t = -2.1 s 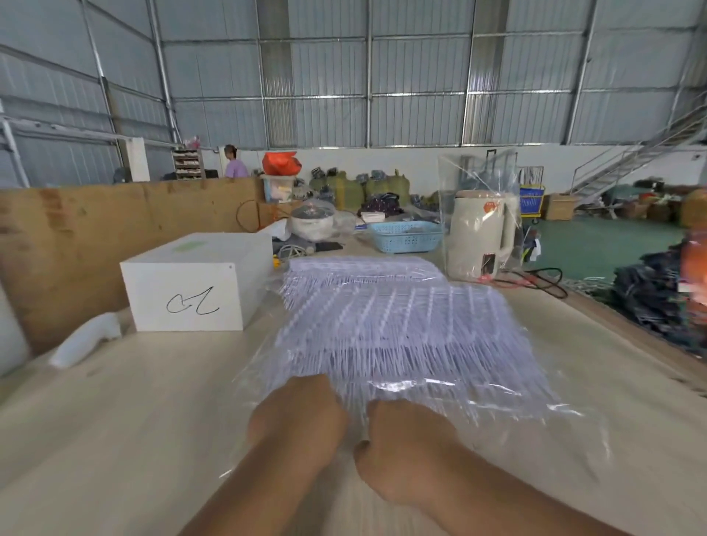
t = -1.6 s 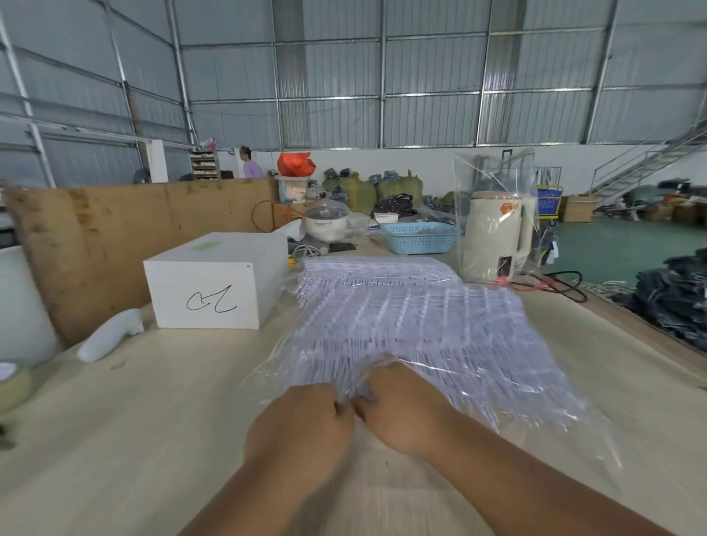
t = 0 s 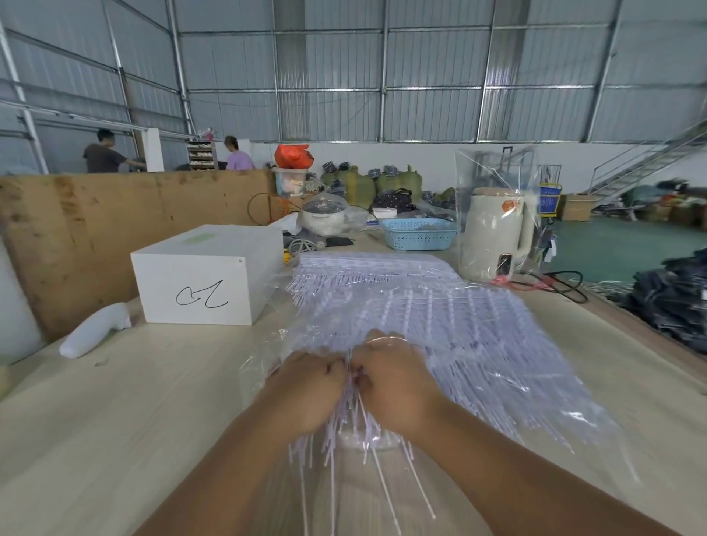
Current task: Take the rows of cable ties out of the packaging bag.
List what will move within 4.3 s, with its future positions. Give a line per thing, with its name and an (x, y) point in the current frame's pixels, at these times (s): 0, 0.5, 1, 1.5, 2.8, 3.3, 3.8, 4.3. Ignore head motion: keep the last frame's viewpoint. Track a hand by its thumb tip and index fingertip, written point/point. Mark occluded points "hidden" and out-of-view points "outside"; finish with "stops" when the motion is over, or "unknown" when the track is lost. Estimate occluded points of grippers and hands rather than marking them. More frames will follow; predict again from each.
clear plastic bag of white cable ties: (436, 351) (439, 357) (426, 377) (407, 378) stops
row of white cable ties: (370, 403) (363, 436) (383, 349) (376, 381) (371, 356) (381, 333) (380, 328) (385, 336)
left hand: (335, 361)/(350, 370) (331, 361)/(347, 386) (316, 336)/(315, 347) (314, 335)/(347, 337) (337, 306)/(348, 331) (364, 275)/(368, 289) (370, 248)/(383, 300) (393, 304)/(400, 307)
right hand: (360, 370)/(348, 372) (358, 404)/(356, 410) (384, 311)/(383, 305) (379, 349)/(356, 313) (372, 311)/(393, 340) (397, 286)/(411, 320) (384, 285)/(386, 322) (385, 286)/(384, 329)

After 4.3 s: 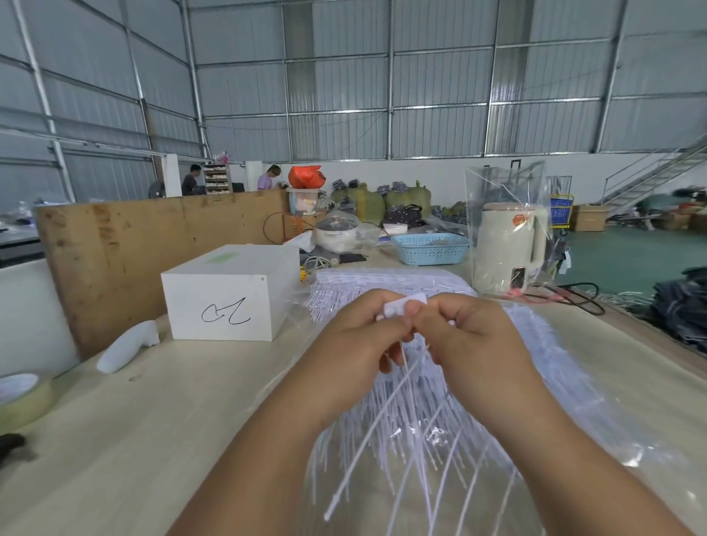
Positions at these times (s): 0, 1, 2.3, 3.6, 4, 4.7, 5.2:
row of white cable ties: (409, 348) (402, 424) (420, 353) (413, 340) (411, 349) (410, 362) (411, 357)
left hand: (415, 318)/(421, 321) (418, 344)/(436, 354) (412, 312)/(428, 305) (416, 305)/(430, 292) (438, 344)/(444, 318) (424, 340)/(421, 325) (414, 324)/(419, 323)
right hand: (408, 302)/(408, 342) (396, 356)/(419, 237) (423, 321)/(464, 345) (423, 301)/(424, 280) (419, 315)/(419, 281) (424, 339)/(422, 361) (413, 337)/(419, 362)

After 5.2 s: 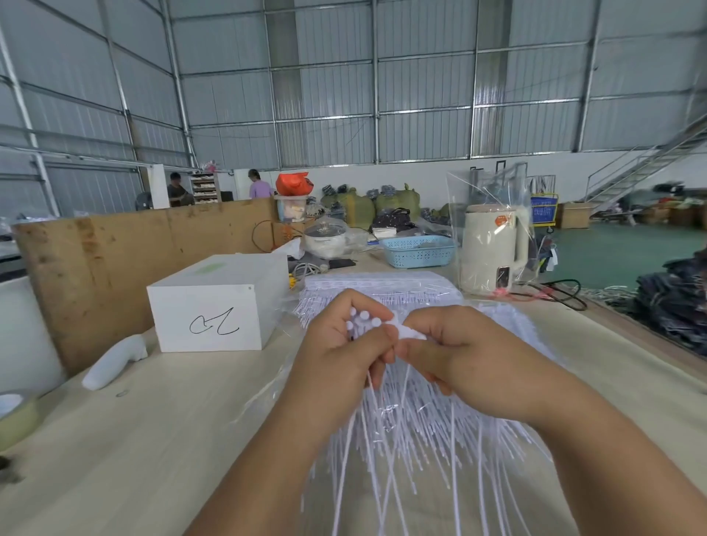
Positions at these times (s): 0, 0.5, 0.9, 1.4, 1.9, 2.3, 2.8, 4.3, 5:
row of white cable ties: (389, 359) (368, 351) (387, 355) (385, 359) (381, 359) (382, 361) (357, 356) (379, 365) (381, 354)
left hand: (392, 328)/(394, 327) (348, 293)/(346, 291) (397, 326)/(399, 307) (408, 363)/(393, 331) (401, 349)/(394, 330) (402, 332)/(400, 321) (368, 308)/(366, 300) (395, 360)/(408, 343) (400, 312)/(399, 307)
right hand: (391, 339)/(396, 363) (420, 283)/(413, 306) (404, 334)/(394, 315) (409, 356)/(395, 325) (392, 333)/(448, 358) (399, 348)/(432, 366) (456, 261)/(469, 304) (386, 355)/(401, 356) (403, 331)/(429, 350)

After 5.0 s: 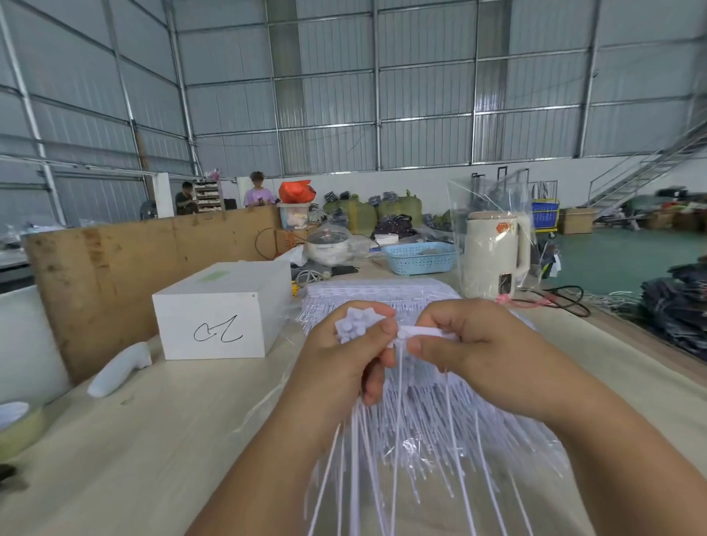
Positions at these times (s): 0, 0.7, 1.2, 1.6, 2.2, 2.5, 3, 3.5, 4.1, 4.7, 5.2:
row of white cable ties: (384, 362) (375, 360) (384, 364) (373, 371) (364, 360) (352, 353) (360, 360) (373, 365) (365, 364) (344, 354) (348, 345)
left hand: (402, 320)/(401, 316) (398, 316)/(396, 320) (403, 311)/(412, 321) (413, 357)/(413, 343) (377, 312)/(374, 314) (363, 297)/(356, 307) (390, 324)/(384, 323) (408, 329)/(412, 335) (392, 339)/(386, 344) (359, 305)/(353, 322) (369, 308)/(368, 307)
right hand: (405, 340)/(431, 358) (383, 335)/(394, 341) (395, 340)/(420, 314) (392, 357)/(423, 348) (396, 334)/(419, 356) (389, 311)/(397, 339) (379, 338)/(400, 328) (389, 358)/(416, 354) (391, 355)/(415, 370) (381, 324)/(389, 351) (387, 308)/(393, 339)

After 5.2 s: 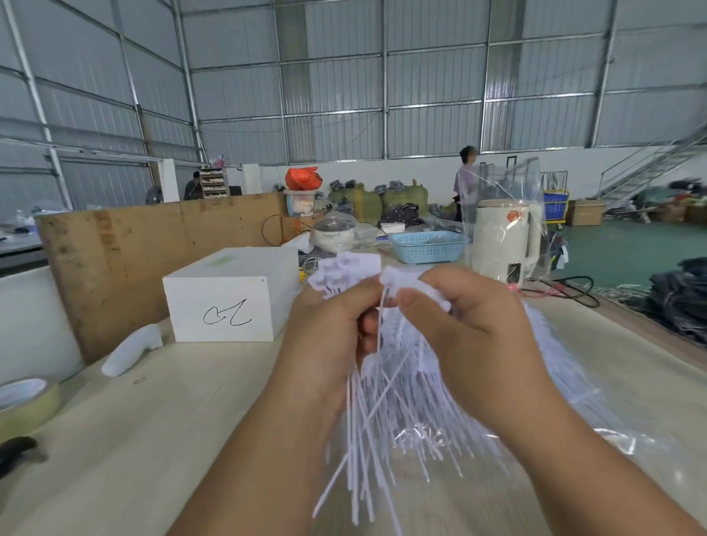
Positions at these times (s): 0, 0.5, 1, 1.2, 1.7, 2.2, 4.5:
row of white cable ties: (362, 326) (375, 334) (373, 340) (371, 343) (345, 354) (377, 335) (212, 435)
left hand: (383, 290)/(382, 289) (411, 298)/(417, 304) (403, 323)/(400, 341) (393, 312)/(394, 327) (358, 301)/(357, 308) (407, 292)/(398, 300) (226, 416)/(216, 363)
right hand: (403, 289)/(408, 320) (400, 317)/(421, 321) (400, 331)/(408, 354) (394, 318)/(398, 337) (423, 281)/(443, 311) (394, 305)/(408, 299) (225, 394)/(230, 389)

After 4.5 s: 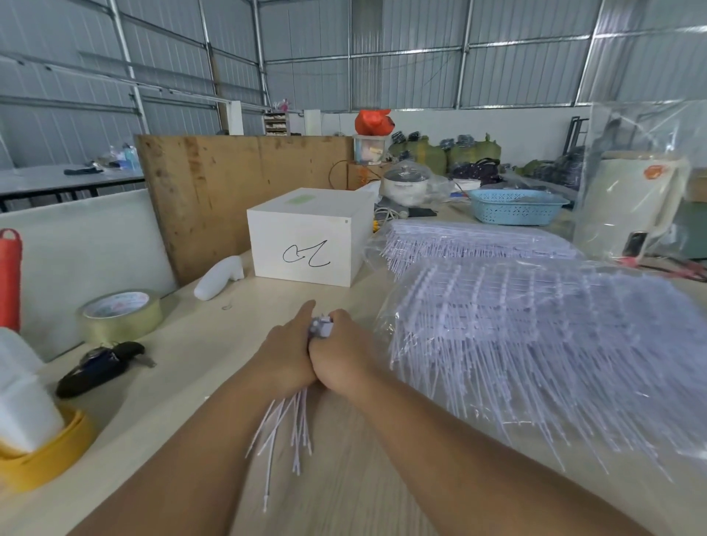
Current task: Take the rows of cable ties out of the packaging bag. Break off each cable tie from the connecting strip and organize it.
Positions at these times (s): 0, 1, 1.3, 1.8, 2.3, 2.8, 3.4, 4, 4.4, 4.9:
clear plastic bag of white cable ties: (541, 337) (541, 337) (541, 337) (541, 337) (577, 340) (571, 334) (557, 336) (562, 341) (578, 345) (578, 344)
row of white cable ties: (304, 370) (308, 365) (313, 362) (325, 361) stops
row of white cable ties: hidden hidden hidden hidden hidden hidden (473, 388) (486, 389) (504, 390) (509, 408)
left hand: (321, 354)/(309, 299) (308, 357)/(315, 305) (313, 355)/(325, 317) (399, 352)/(431, 361) (492, 365)/(476, 332) (422, 291)/(433, 284) (435, 334)/(449, 311) (453, 325)/(469, 326) (447, 338)/(459, 321) (442, 328)/(453, 315)
right hand: (315, 332)/(319, 328) (324, 356)/(319, 332) (327, 359)/(317, 334) (420, 364)/(410, 343) (519, 368)/(529, 313) (473, 340)/(465, 326) (479, 344)/(472, 320) (490, 333)/(475, 333) (505, 344)/(492, 348) (512, 362)/(502, 369)

